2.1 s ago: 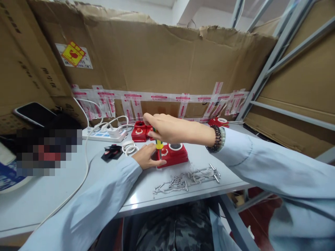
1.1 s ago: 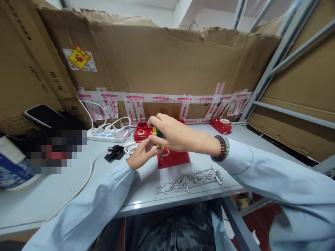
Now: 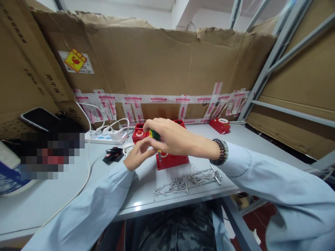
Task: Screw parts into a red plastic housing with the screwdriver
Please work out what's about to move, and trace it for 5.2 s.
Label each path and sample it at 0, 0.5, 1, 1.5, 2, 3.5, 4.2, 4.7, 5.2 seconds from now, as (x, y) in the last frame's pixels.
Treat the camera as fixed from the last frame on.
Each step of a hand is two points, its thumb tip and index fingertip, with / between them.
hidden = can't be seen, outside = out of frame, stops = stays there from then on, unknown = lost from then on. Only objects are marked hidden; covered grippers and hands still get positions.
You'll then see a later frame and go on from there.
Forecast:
green and yellow screwdriver: (156, 140) (154, 140) (155, 141) (166, 140) (215, 119) (205, 127) (201, 129) (200, 130) (196, 135)
red housing cover with knob: (171, 156) (171, 156) (171, 157) (173, 154) (173, 150) (189, 121) (185, 125) (184, 126) (179, 131)
white plastic ring: (175, 148) (175, 148) (175, 148) (175, 148) (175, 148) (196, 117) (191, 122) (190, 123) (184, 129)
black square plate: (175, 147) (175, 147) (175, 147) (175, 147) (175, 147) (176, 147) (118, 144) hidden hidden
left hand: (161, 150)/(157, 148) (161, 153)/(157, 145) (162, 164)/(164, 151) (163, 160)/(160, 161) (179, 170)/(179, 170) (177, 150)/(177, 141) (126, 146)/(126, 142) (122, 159)/(123, 153) (144, 146)/(144, 139)
right hand: (149, 139)/(145, 135) (150, 142)/(148, 134) (156, 142)/(151, 134) (162, 138)/(160, 131) (213, 105)/(215, 101) (191, 132)/(193, 121) (189, 136)/(192, 122) (189, 137)/(191, 122) (184, 142)/(187, 124)

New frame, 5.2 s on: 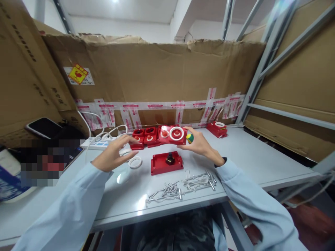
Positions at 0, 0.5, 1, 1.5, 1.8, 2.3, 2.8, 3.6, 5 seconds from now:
green and yellow screwdriver: (189, 139) (185, 143) (197, 156) (193, 157) (188, 144) (183, 144) (180, 150) (183, 147) (185, 142)
red housing cover with knob: (172, 135) (170, 141) (176, 144) (174, 144) (176, 139) (171, 144) (166, 156) (169, 152) (165, 154)
white plastic ring: (177, 133) (166, 142) (170, 148) (165, 147) (163, 143) (162, 142) (158, 148) (153, 147) hidden
left hand: (138, 151)/(139, 144) (165, 148)/(169, 132) (168, 156)/(175, 143) (166, 157)/(173, 141) (166, 151)/(166, 132) (162, 144)/(162, 132) (157, 139)/(160, 140) (156, 135)/(157, 149) (159, 147)/(159, 142)
right hand: (178, 146)/(181, 128) (172, 154)/(174, 129) (179, 133)/(181, 149) (180, 136)/(182, 151) (175, 155)/(173, 131) (174, 154)/(171, 131) (174, 157)/(166, 140) (176, 155)/(169, 138) (174, 146)/(173, 135)

